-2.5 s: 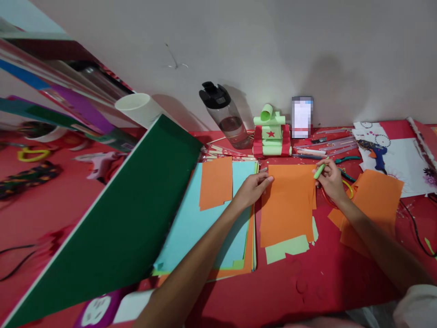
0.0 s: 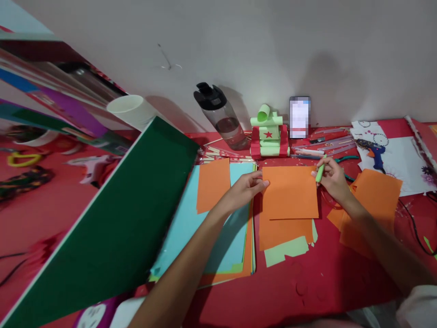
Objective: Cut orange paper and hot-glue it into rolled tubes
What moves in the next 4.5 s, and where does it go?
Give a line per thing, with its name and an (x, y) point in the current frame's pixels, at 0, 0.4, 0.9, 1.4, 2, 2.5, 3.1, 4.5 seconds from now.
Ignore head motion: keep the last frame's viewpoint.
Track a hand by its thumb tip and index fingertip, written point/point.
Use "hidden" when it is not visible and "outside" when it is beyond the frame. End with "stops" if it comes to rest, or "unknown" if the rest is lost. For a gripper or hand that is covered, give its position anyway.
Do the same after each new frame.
orange paper sheet: (290, 192) (290, 193) (289, 193) (287, 208) (286, 215) stops
light green pen-style craft knife: (320, 172) (318, 174) (317, 173) (311, 179) (307, 181) (309, 182) stops
left hand: (273, 182)/(259, 185) (274, 185)/(261, 187) (273, 186)/(264, 186) (273, 185)/(276, 182) (264, 193)/(280, 188) (266, 195)/(280, 189) stops
right hand: (310, 174)/(320, 168) (308, 177)/(316, 170) (307, 177)/(316, 170) (306, 186)/(308, 177) (306, 188)/(302, 181) unknown

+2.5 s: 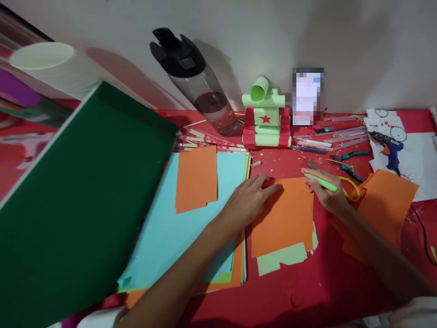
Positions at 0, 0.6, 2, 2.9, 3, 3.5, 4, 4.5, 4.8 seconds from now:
light green pen-style craft knife: (312, 181) (316, 183) (314, 183) (322, 178) (323, 178) (324, 175) (321, 178) (312, 182) (308, 186)
left hand: (262, 192)/(278, 186) (261, 194)/(278, 187) (262, 193)/(278, 187) (263, 193)/(278, 187) (264, 190)/(277, 184) (253, 180)/(265, 175) (264, 172)/(268, 167) (279, 182)/(272, 181) (281, 183)/(273, 182)

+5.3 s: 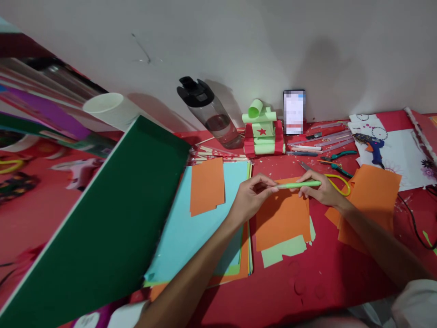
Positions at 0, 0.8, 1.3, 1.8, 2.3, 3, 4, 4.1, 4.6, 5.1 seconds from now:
orange paper sheet: (282, 213) (283, 212) (281, 212) (278, 218) (279, 219) (277, 207) (288, 188) (291, 190) (310, 158) (306, 145)
light green pen-style craft knife: (299, 185) (309, 175) (300, 168) (300, 168) (304, 174) stops
left hand: (279, 188)/(273, 188) (272, 197)/(272, 177) (263, 195)/(266, 189) (262, 203)/(267, 191) (261, 204)/(265, 199) (263, 185)/(267, 183) (265, 181)/(257, 182) (270, 188)/(262, 185) (287, 151)/(280, 154) (287, 147)/(279, 150)
right hand: (300, 188)/(300, 184) (304, 177)/(300, 176) (306, 178)/(299, 176) (306, 178)/(300, 182) (301, 201)/(294, 188) (301, 194)/(294, 183) (305, 182)/(302, 170) (309, 178)/(307, 171) (324, 148)/(321, 128) (326, 140)/(323, 142)

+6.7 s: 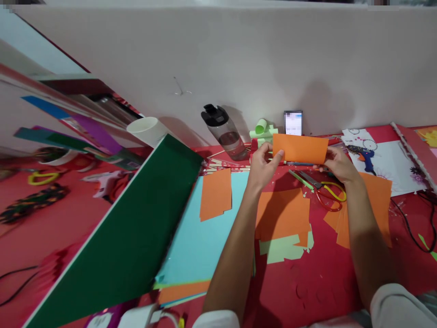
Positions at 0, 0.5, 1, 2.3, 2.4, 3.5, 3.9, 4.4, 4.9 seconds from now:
orange paper sheet: (300, 149) (304, 155) (308, 160) (303, 161) (304, 158) (313, 157) (309, 160) stops
left hand: (286, 150)/(277, 157) (286, 152)/(280, 161) (294, 175)/(293, 170) (284, 148)/(283, 159) (281, 145)/(281, 156) (288, 153)/(287, 149) (281, 157)/(286, 157) (284, 159)/(282, 161) (283, 158)/(281, 168)
right hand: (313, 162)/(310, 154) (314, 156)/(310, 145) (320, 149)/(320, 141) (318, 159)/(312, 155) (318, 156)/(314, 151) (322, 153)/(322, 151) (318, 156)/(319, 151) (318, 155)/(319, 149) (315, 159)/(316, 153)

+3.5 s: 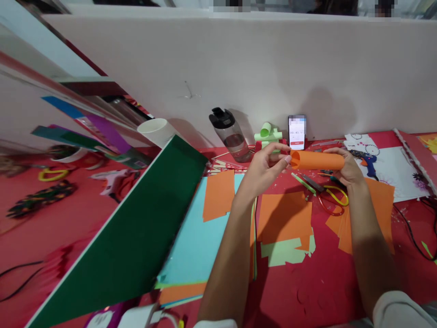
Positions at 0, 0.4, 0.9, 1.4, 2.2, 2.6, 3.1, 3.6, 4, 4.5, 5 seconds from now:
orange paper sheet: (316, 160) (312, 164) (312, 162) (312, 164) (310, 165) (310, 167) (310, 166) (310, 165) (306, 164) (301, 163) (301, 163)
left hand: (293, 156)/(291, 153) (286, 160)/(291, 160) (289, 162)/(286, 164) (287, 161)/(285, 171) (285, 163)/(283, 174) (285, 163)/(283, 177) (284, 163)/(283, 175) (283, 164)/(282, 175) (280, 167)/(281, 172) (280, 162)/(282, 165) (280, 163)/(281, 166)
right hand: (325, 157)/(325, 155) (322, 160)/(322, 155) (321, 159)/(322, 154) (318, 163)/(319, 157) (317, 163)/(319, 160) (318, 166)/(321, 159) (318, 166)/(320, 160) (319, 163)/(319, 158) (319, 162)/(320, 154) (322, 160)/(320, 153) (322, 159)/(318, 153)

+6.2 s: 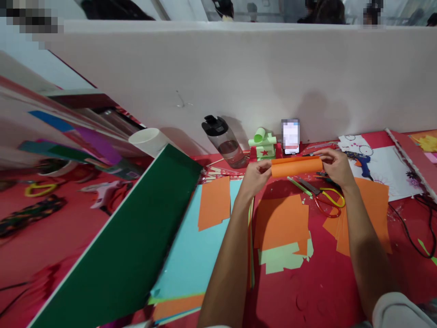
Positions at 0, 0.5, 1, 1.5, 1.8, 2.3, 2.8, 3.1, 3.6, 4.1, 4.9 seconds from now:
orange paper sheet: (296, 167) (297, 167) (295, 167) (294, 170) (285, 168) (278, 165) (281, 167) (287, 169) (290, 170) (292, 169) (297, 173)
blue hot glue gun: (363, 161) (363, 161) (363, 161) (363, 161) (363, 161) (363, 161) (358, 158) (361, 160) (391, 148) (382, 133) (317, 164)
left hand: (280, 168)/(275, 173) (278, 169)/(274, 174) (276, 170)/(273, 174) (278, 171)/(276, 174) (269, 170)/(270, 171) (263, 170)/(262, 171) (266, 172)/(265, 172) (275, 174)/(270, 175) (278, 175)/(274, 176) (279, 172)/(277, 174) (285, 172)/(285, 175)
right hand: (317, 161)/(312, 155) (317, 162)/(313, 156) (315, 164)/(311, 158) (314, 168)/(307, 159) (316, 166)/(313, 158) (331, 177)/(328, 172) (351, 165)/(354, 162) (358, 168)/(366, 166) (389, 163)/(395, 157) (364, 150)/(369, 148) (309, 170)/(326, 170)

